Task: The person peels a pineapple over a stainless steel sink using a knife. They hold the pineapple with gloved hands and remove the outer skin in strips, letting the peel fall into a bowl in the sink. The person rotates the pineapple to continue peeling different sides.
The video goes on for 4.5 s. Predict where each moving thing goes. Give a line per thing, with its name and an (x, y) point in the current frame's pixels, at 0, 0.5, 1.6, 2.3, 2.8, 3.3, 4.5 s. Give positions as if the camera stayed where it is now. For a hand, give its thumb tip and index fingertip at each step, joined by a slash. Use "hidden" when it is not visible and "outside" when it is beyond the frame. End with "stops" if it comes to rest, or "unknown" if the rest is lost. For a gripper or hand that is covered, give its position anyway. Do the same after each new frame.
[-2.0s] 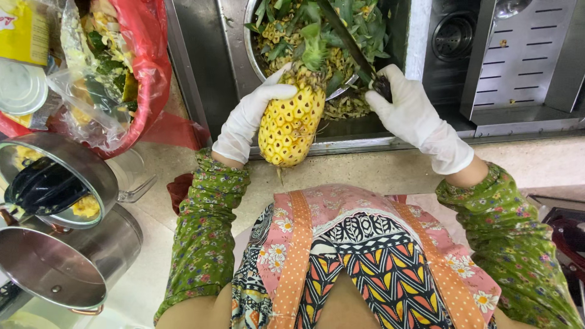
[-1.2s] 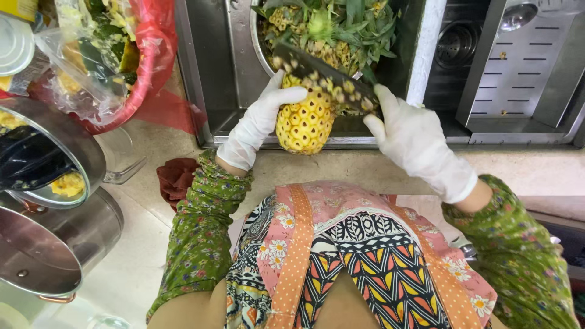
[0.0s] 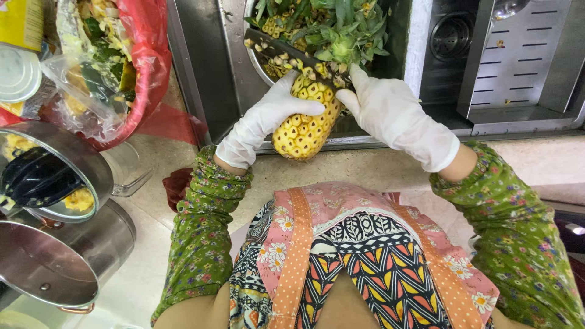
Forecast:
yellow pineapple: (308, 115) (310, 112) (301, 104) (307, 111) (301, 104) (312, 115) (304, 111)
dark-bladed kitchen knife: (313, 65) (315, 59) (319, 79) (329, 81) (324, 91) (307, 54) (319, 82)
left hand: (319, 107)/(315, 73) (324, 107)/(310, 64) (303, 99)/(307, 74) (308, 104)/(310, 76) (308, 104)/(307, 83) (321, 111)/(305, 65) (307, 106)/(310, 72)
right hand: (340, 97)/(356, 67) (342, 90)/(353, 75) (346, 110)/(363, 75) (354, 109)/(364, 84) (352, 120)/(368, 85) (332, 76)/(348, 76) (347, 110)/(359, 85)

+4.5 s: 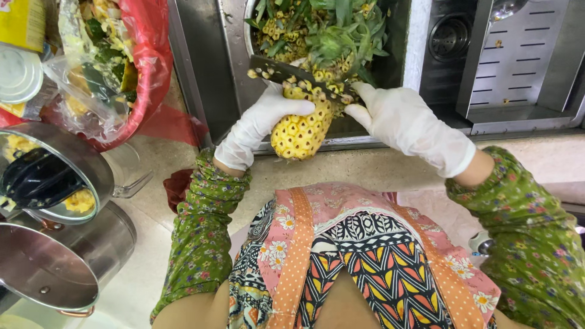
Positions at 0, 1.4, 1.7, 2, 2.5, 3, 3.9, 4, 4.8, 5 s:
yellow pineapple: (304, 113) (300, 108) (305, 118) (300, 111) (305, 121) (306, 120) (304, 85) (314, 72) hidden hidden
dark-bladed kitchen knife: (318, 84) (314, 89) (316, 80) (331, 95) (302, 62) (319, 85) (350, 79) (365, 76) (349, 61) (344, 57)
left hand: (307, 108)/(309, 74) (290, 99)/(300, 80) (301, 108)/(305, 83) (299, 106)/(298, 69) (285, 97)/(308, 87) (305, 113)/(311, 87) (291, 58)/(301, 56) (282, 50)/(301, 50) (333, 38)/outside (330, 39)/(313, 8)
right hand: (347, 111)/(358, 86) (343, 116)/(357, 81) (347, 108)/(360, 83) (358, 121)/(371, 88) (344, 96)/(351, 84) (350, 113)/(365, 101) (359, 93)/(371, 64) (359, 95)/(375, 65) (348, 82)/(362, 81) (342, 70)/(356, 67)

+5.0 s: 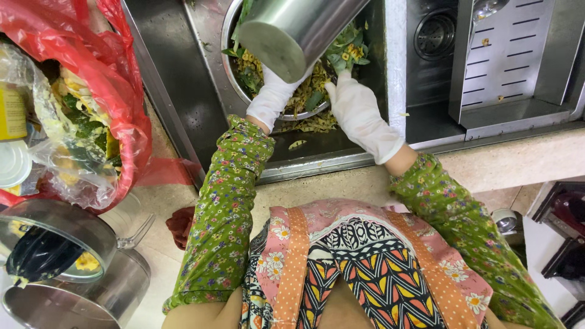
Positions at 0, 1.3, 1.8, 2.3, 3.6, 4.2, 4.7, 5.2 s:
yellow pineapple: hidden (295, 32) (292, 41) (282, 89) (284, 117) (298, 116) (287, 117) (300, 130)
dark-bladed kitchen knife: (329, 71) (336, 80) (332, 65) (329, 82) (298, 82) (304, 70) (300, 95) (311, 75)
left hand: (313, 53)/(292, 24) (310, 58)/(289, 3) (307, 72)/(280, 13) (290, 113)/(271, 54) (280, 115)/(279, 76) (284, 120)/(275, 74) (284, 111)/(277, 75) (283, 123)/(304, 88)
right hand: (328, 84)/(342, 79) (333, 83)/(348, 83) (340, 93)/(356, 89) (334, 100)/(350, 91) (328, 118)/(331, 90) (331, 93)/(322, 122) (333, 133)/(341, 100) (328, 92)/(325, 110)

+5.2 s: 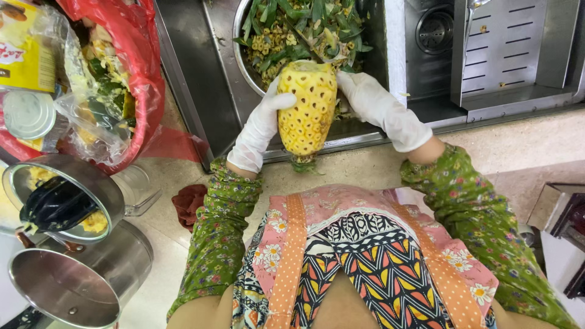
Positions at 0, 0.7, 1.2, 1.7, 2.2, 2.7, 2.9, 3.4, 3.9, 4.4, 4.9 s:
yellow pineapple: (306, 108) (294, 96) (303, 106) (305, 104) (296, 94) (282, 97) (288, 102) (295, 111) (299, 77) (290, 62) (304, 64)
dark-bladed kitchen knife: (318, 55) (311, 82) (317, 50) (319, 50) (303, 78) (310, 84) (311, 63) (319, 57) (332, 44) (295, 87) (301, 56)
left hand: (290, 97)/(311, 68) (296, 92)/(282, 61) (302, 107)/(297, 63) (292, 102)/(306, 65) (288, 87)/(286, 61) (270, 91)/(279, 62) (272, 90)/(286, 66) (258, 70)/(320, 76) (304, 130)/(306, 117) (306, 106)/(301, 91) (311, 112)/(300, 96)
right hand: (335, 71)/(331, 92) (342, 128)/(353, 97) (340, 90)/(343, 72) (337, 78)/(336, 108) (338, 121)/(347, 86) (340, 121)/(345, 91) (338, 93)/(335, 83) (334, 57)/(321, 92) (336, 68)/(337, 64) (322, 114)/(329, 78) (322, 90)/(333, 53)

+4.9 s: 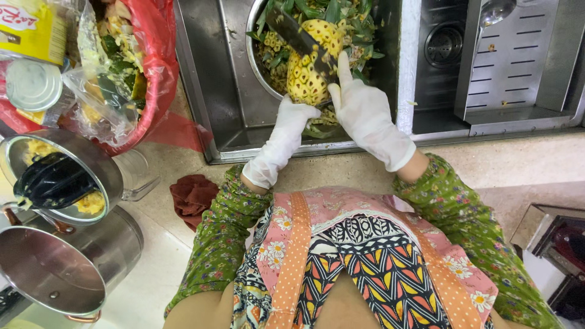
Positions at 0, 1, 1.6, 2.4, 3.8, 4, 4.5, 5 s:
yellow pineapple: (314, 62) (314, 54) (306, 54) (308, 69) (312, 65) (319, 73) (342, 58) (334, 51)
dark-bladed kitchen knife: (314, 53) (318, 74) (318, 83) (323, 49) (320, 76) (352, 38) (355, 63) (357, 85)
left hand: (317, 111)/(307, 94) (310, 98)/(290, 84) (297, 102)/(279, 73) (297, 112)/(280, 81) (303, 110)/(295, 84) (304, 120)/(291, 88) (314, 122)/(300, 61) (299, 100)/(321, 106)
right hand: (332, 90)/(346, 53) (347, 116)/(360, 79) (339, 118)/(350, 83) (339, 85)/(350, 61) (338, 112)/(352, 81) (354, 63)/(360, 54) (388, 23)/(358, 20) (384, 12)/(350, 15)

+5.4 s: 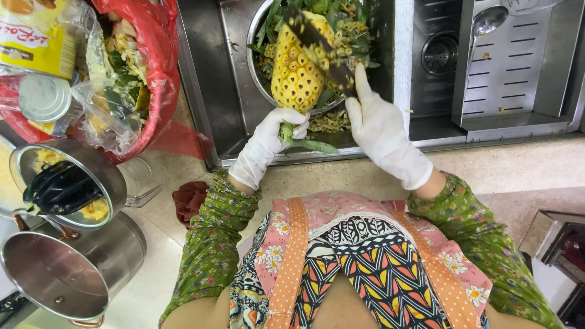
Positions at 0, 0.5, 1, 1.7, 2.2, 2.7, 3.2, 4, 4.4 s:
yellow pineapple: (303, 64) (307, 85) (298, 72) (290, 72) (292, 79) (288, 66) (293, 75) (317, 90) (302, 73)
dark-bladed kitchen knife: (329, 60) (339, 32) (306, 86) (313, 96) (309, 81) (309, 102) (312, 76) (344, 48) (336, 34)
left hand: (298, 118)/(305, 118) (298, 140)/(306, 128) (303, 122)/(302, 102) (299, 120)/(299, 112) (297, 127)/(294, 106) (291, 114)/(293, 116) (296, 120)/(292, 123) (312, 146)/(294, 110) (305, 134)/(308, 121)
right hand: (350, 98)/(363, 63) (346, 50)/(355, 24) (329, 120)/(340, 81) (335, 133)/(346, 96) (332, 118)/(344, 83) (332, 138)/(343, 101) (334, 116)/(346, 84) (356, 48)/(340, 73) (341, 76)/(348, 54)

